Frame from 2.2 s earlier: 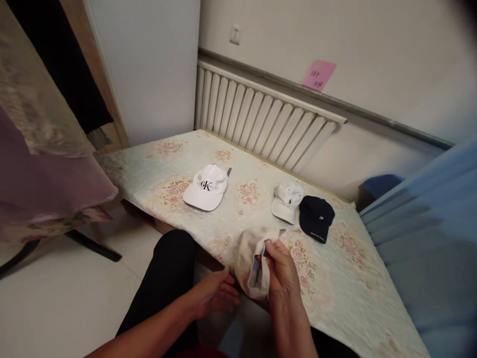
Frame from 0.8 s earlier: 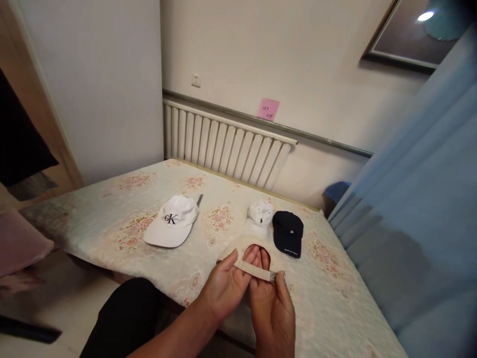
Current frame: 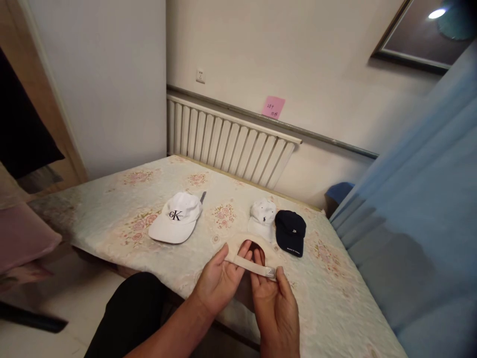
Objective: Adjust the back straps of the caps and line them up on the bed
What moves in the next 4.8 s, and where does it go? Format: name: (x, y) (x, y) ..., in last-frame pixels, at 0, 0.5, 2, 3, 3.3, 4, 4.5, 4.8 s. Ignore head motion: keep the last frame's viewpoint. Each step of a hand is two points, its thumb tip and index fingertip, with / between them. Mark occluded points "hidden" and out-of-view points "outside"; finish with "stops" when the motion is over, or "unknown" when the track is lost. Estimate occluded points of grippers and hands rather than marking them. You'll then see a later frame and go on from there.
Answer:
beige baseball cap: (250, 245) (248, 247) (224, 248) (223, 262) (223, 262) (225, 259) (230, 258) (231, 256)
left hand: (228, 246)/(237, 240) (226, 246)/(235, 242) (205, 249)/(211, 243) (199, 262)/(210, 259) (198, 261)/(210, 259) (205, 247)/(215, 246) (212, 242)/(222, 244) (209, 248)/(221, 247)
right hand: (279, 264)/(270, 251) (273, 265)/(268, 256) (237, 265)/(239, 259) (243, 274)/(240, 264) (242, 275)/(240, 263) (242, 273)/(241, 263) (240, 272)/(243, 261) (238, 271)/(243, 259)

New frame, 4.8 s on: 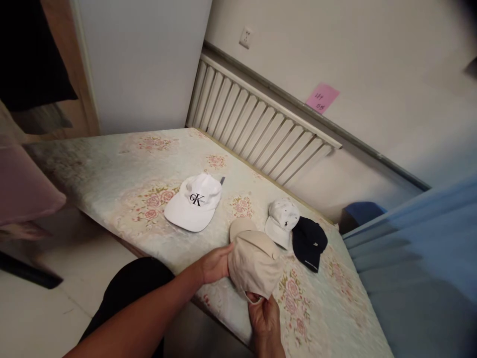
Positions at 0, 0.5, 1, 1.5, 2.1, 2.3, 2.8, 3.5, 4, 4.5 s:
beige baseball cap: (256, 261) (254, 259) (251, 254) stops
left hand: (234, 247)/(246, 247) (238, 268)/(246, 265) (232, 249)/(240, 251) (228, 242)/(238, 244) (228, 237)/(238, 238) stops

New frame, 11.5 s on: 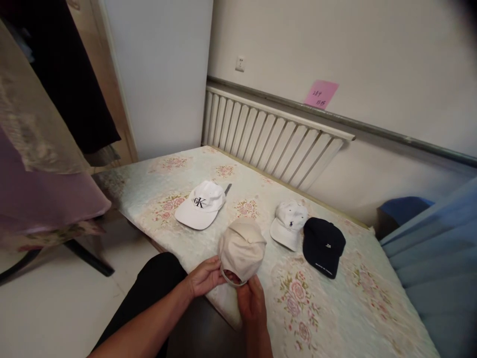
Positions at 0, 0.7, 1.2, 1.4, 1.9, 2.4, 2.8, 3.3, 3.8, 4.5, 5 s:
beige baseball cap: (241, 252) (241, 250) (240, 249) (240, 248) (239, 248) (248, 244) (258, 252) (256, 262) (259, 265) (276, 266) (271, 265)
left hand: (222, 262)/(229, 257) (221, 259)/(227, 252) (221, 259)/(226, 254) (220, 258)/(225, 254) (220, 251)/(220, 249) (230, 243)/(237, 237) (229, 238)/(236, 233) (260, 265)/(267, 263) (265, 263)/(263, 260) (257, 259)/(256, 254) (258, 258)/(268, 247)
right hand: (250, 273)/(248, 256) (250, 273)/(250, 258) (249, 273)/(250, 258) (248, 273)/(249, 259) (247, 275)/(249, 263) (268, 268)/(269, 255) (282, 267)/(285, 254) (270, 268)/(254, 263) (265, 268)/(251, 263) (310, 276)/(301, 257) (294, 276)/(286, 259)

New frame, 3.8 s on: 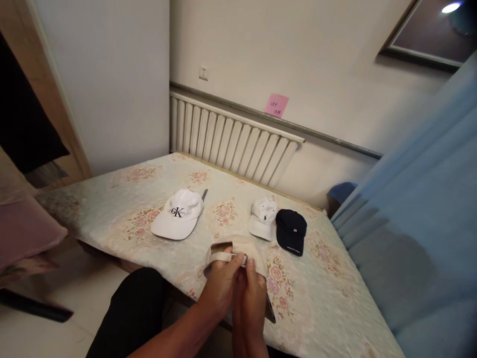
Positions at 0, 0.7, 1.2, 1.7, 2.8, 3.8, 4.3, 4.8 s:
beige baseball cap: (242, 257) (255, 255) (252, 255) (254, 255) (247, 252) (228, 249) (249, 278) (244, 273)
left hand: (246, 253)/(245, 252) (240, 252)/(239, 248) (241, 251)/(248, 241) (233, 250)/(234, 239) (245, 254)/(249, 242) (226, 243)/(229, 233) (219, 241)/(225, 239) (237, 270)/(239, 270)
right hand: (247, 257)/(235, 257) (281, 256)/(274, 244) (270, 258)/(263, 248) (278, 258)/(273, 247) (266, 260)/(259, 250) (262, 291)/(269, 281) (288, 272)/(285, 272) (283, 255)/(279, 258)

